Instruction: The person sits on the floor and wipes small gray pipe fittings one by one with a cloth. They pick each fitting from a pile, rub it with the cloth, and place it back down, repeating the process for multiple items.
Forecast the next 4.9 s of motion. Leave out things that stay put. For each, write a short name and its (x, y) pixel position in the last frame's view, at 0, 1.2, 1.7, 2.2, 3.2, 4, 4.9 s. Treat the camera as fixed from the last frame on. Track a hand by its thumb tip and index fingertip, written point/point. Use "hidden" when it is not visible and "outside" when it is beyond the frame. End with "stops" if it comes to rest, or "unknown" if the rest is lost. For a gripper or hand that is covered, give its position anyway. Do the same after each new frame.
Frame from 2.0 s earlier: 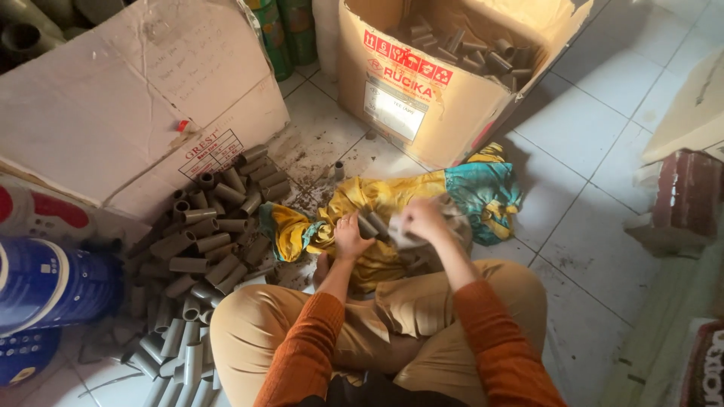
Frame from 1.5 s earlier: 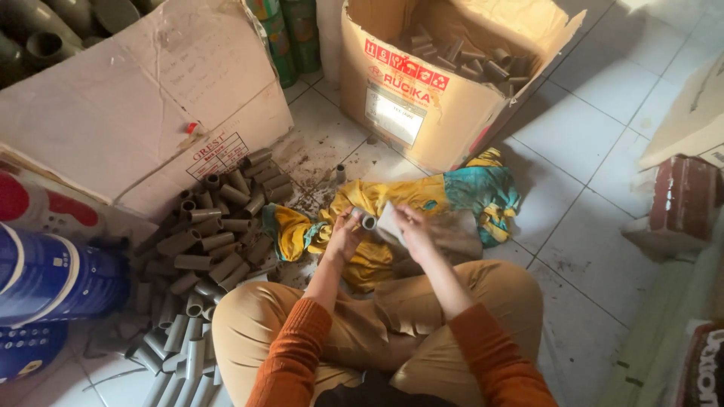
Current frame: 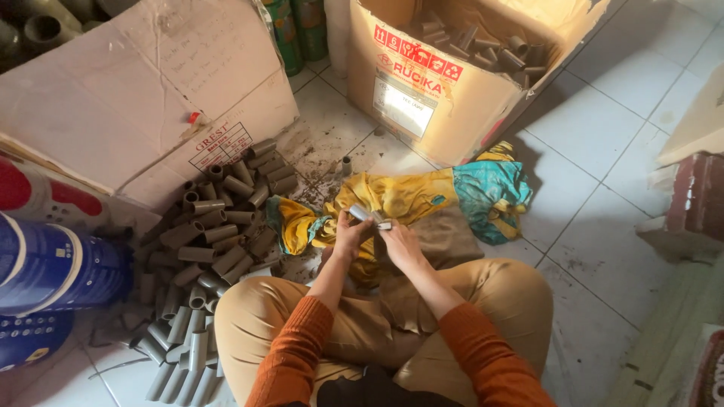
beige wiping rag: (436, 241) (421, 241) (429, 242) (429, 245) (407, 224) (406, 225) (406, 240)
small gray pipe fitting: (362, 215) (368, 211) (366, 218) (367, 214) (381, 203) (377, 210) (395, 210)
left hand: (373, 216)/(359, 208) (375, 212)/(369, 205) (374, 214)/(363, 197) (362, 209)/(356, 213) (381, 217)/(368, 210) (369, 210)/(365, 213) (391, 218)/(382, 213)
right hand: (385, 240)/(377, 232) (389, 236)/(384, 206) (390, 243)/(379, 235) (392, 232)/(381, 222) (405, 192)/(399, 193) (403, 212)/(404, 211) (412, 189)/(407, 194)

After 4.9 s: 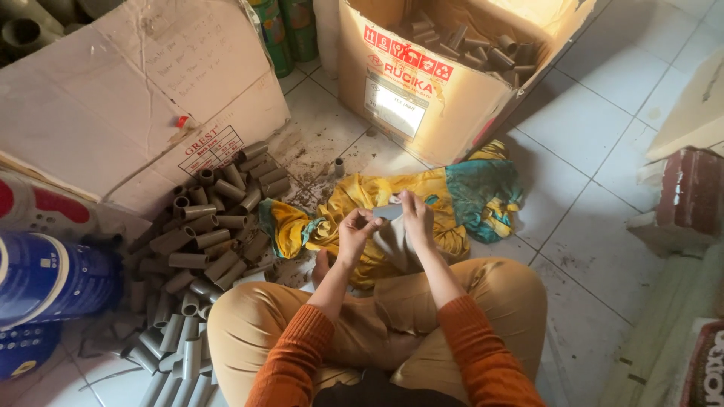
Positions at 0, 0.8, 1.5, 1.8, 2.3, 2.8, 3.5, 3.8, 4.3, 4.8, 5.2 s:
beige wiping rag: (398, 241) (417, 230) (418, 236) (423, 233) (398, 253) (395, 214) (393, 229) (388, 232) (397, 229) (393, 249) (384, 241)
small gray pipe fitting: (387, 211) (489, 97) hidden hidden hidden hidden hidden hidden hidden hidden hidden
small gray pipe fitting: hidden (375, 226) (364, 216) (369, 208) (391, 227) (374, 214) (374, 219) (376, 220) (373, 216) (388, 224) (371, 216)
left hand: (383, 220)/(374, 215) (384, 240)/(371, 210) (375, 229)/(351, 203) (380, 224)/(359, 199) (391, 245)/(381, 213) (384, 236)/(368, 198) (386, 241)/(365, 205) (393, 244)/(372, 208) (386, 236)/(363, 202) (396, 247)/(382, 207) (386, 237)/(364, 200)
right hand: (403, 190)/(399, 195) (489, 108)/(506, 93) (419, 203)/(431, 192) (433, 180)/(437, 180) (387, 203)/(384, 206) (387, 203)/(385, 200) (390, 207)/(389, 205) (372, 213)/(382, 204) (400, 195)/(397, 200) (393, 192)/(386, 208) (367, 205)/(369, 226)

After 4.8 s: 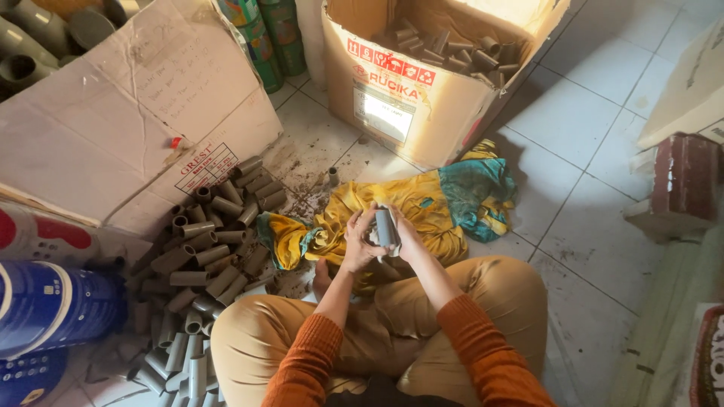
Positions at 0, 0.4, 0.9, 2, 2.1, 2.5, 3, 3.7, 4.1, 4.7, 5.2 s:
beige wiping rag: (390, 251) (381, 244) (381, 228) (368, 242) (370, 243) (381, 237) (373, 243) (384, 226) (396, 239) stops
small gray pipe fitting: (385, 227) (367, 220) (338, 233) (349, 222) (336, 223) (356, 218) (345, 221) (352, 218) (361, 214) stops
left hand: (395, 250)/(378, 211) (383, 240)/(360, 205) (323, 214)/(330, 218) (347, 214)/(342, 218) (331, 213)/(325, 227) (364, 221)/(356, 212) (358, 220)/(348, 204) (343, 211)/(341, 216) (352, 216)/(349, 207) (349, 213)/(345, 215) (351, 217)/(354, 218)
right hand: (387, 195)/(382, 211) (362, 210)/(366, 230) (369, 238)/(376, 224) (370, 231)/(373, 227) (371, 230)/(371, 225) (362, 205)/(369, 216) (372, 251)/(371, 238) (369, 227)/(373, 216) (402, 218)/(412, 207) (393, 214)/(402, 202) (409, 197)/(409, 192)

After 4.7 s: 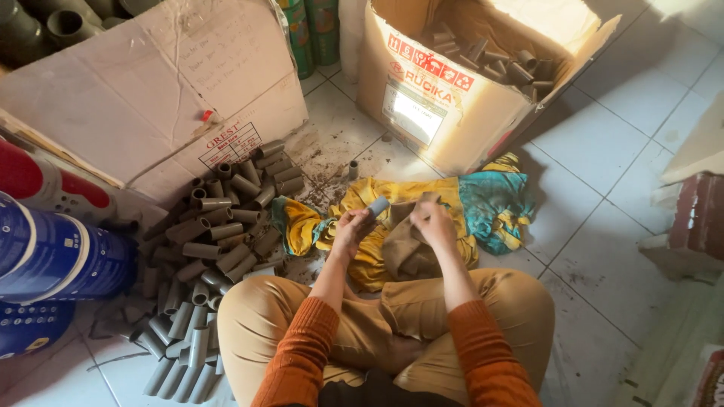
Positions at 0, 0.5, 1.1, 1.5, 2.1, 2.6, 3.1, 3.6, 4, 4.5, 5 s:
beige wiping rag: (408, 241) (410, 237) (421, 222) (400, 230) (393, 231) (411, 243) (412, 230) stops
small gray pipe fitting: (374, 209) (378, 211) (399, 217) (391, 221) (379, 219) (401, 223) (387, 222) (519, 81) hidden hidden hidden
small gray pipe fitting: hidden hidden hidden hidden hidden hidden hidden hidden hidden (242, 200) (300, 190)
left hand: (368, 208)/(364, 210) (370, 212)/(372, 214) (394, 226)/(394, 219) (406, 229)/(400, 221) (399, 231)/(379, 201) (396, 225)/(385, 214) (371, 211)/(374, 208) (263, 164)/(261, 157) (234, 198)/(233, 193) (264, 205)/(252, 198) (299, 193)/(290, 187)
right hand: (411, 215)/(421, 205) (429, 200)/(430, 195) (440, 194)/(437, 193) (397, 208)/(407, 198) (383, 213)/(390, 204) (435, 191)/(438, 201) (391, 222)/(394, 210) (532, 94)/(537, 80) (485, 51)/(496, 30) (360, 238)/(356, 232) (344, 202)/(348, 209)

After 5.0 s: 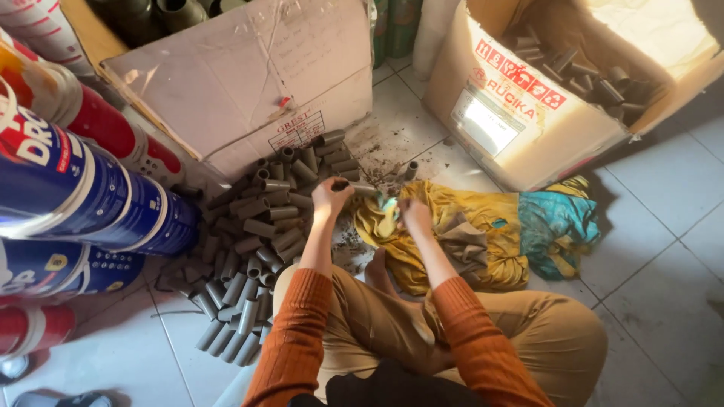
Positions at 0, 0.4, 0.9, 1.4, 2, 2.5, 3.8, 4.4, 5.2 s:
small gray pipe fitting: (355, 188) (380, 220) (386, 222) (392, 227) (382, 206) (397, 205) (382, 207) (364, 192) (450, 215)
yellow and teal cloth: (464, 224) (471, 223) (475, 226) (475, 223) (483, 228) (484, 224) (480, 225) (496, 233) (496, 233)
left hand: (354, 190)/(346, 184) (388, 225)/(383, 222) (387, 236)/(384, 225) (388, 237)/(391, 222) (394, 198)/(385, 194) (408, 216)/(403, 197) (389, 204)/(382, 204) (375, 189)/(356, 182) (463, 237)/(468, 214)
right hand: (395, 205)/(397, 211) (391, 218)/(391, 208) (392, 222)/(391, 215) (408, 224)/(407, 223) (382, 256)/(385, 241) (401, 248)/(401, 239) (393, 243)/(390, 230) (436, 207)/(441, 200) (491, 205)/(486, 199)

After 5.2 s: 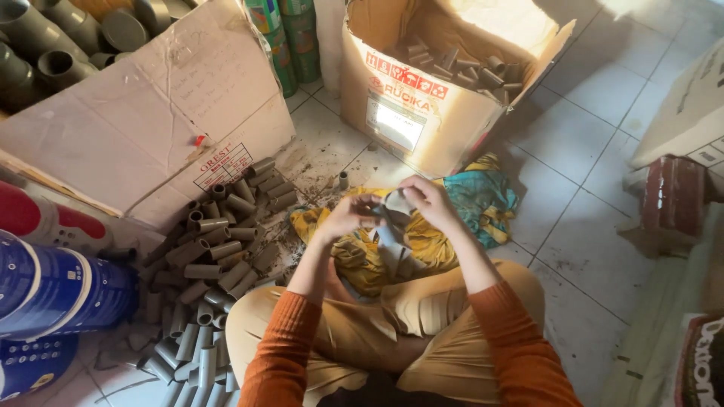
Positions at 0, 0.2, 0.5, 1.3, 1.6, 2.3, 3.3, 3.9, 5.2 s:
beige wiping rag: (393, 230) (401, 224) (382, 226) (354, 230) (376, 236) (389, 243) (383, 228) (397, 242) (391, 235)
small gray pipe fitting: (371, 210) (365, 186) (368, 173) (340, 230) (350, 234) (342, 210) (364, 229) (378, 230) (374, 235)
left hand: (387, 227)/(388, 206) (380, 203)/(380, 177) (383, 178)/(369, 145) (365, 230)/(360, 224) (373, 242)/(375, 230) (338, 207)/(330, 189) (363, 218)/(361, 227) (389, 230)/(379, 221) (395, 245)/(381, 229)
right hand: (405, 192)/(399, 188) (414, 181)/(401, 189) (397, 235)/(395, 226) (362, 242)/(362, 218) (384, 220)/(386, 213) (414, 208)/(418, 207) (365, 239)/(370, 222) (394, 214)/(393, 215) (401, 211)/(403, 205)

